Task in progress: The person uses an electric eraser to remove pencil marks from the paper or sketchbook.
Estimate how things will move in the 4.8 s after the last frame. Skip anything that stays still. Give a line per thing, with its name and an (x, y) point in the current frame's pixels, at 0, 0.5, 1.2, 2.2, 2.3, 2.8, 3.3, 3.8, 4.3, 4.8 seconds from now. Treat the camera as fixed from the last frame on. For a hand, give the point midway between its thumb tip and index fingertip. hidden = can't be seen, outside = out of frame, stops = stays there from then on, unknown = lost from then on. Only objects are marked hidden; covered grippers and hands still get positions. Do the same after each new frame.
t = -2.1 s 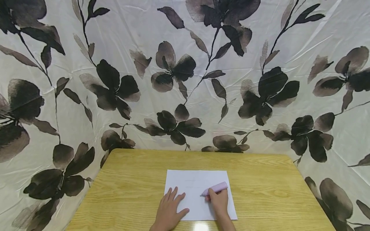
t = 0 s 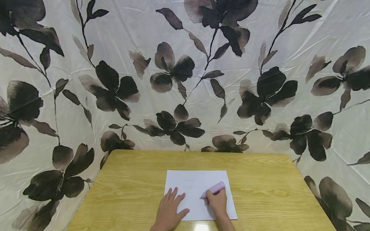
lilac electric eraser: (214, 189) (214, 189) (214, 189) (219, 188) (222, 188) (229, 187) (238, 185) (245, 185) (254, 186) (259, 182)
right hand: (205, 189) (206, 189) (206, 189) (209, 186) (212, 184) (221, 182) (234, 179) (242, 182) (246, 184) (252, 181)

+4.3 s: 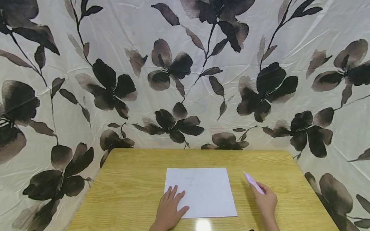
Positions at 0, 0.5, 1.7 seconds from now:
lilac electric eraser: (254, 184) (259, 180) (264, 174)
right hand: (246, 181) (252, 178) (258, 175)

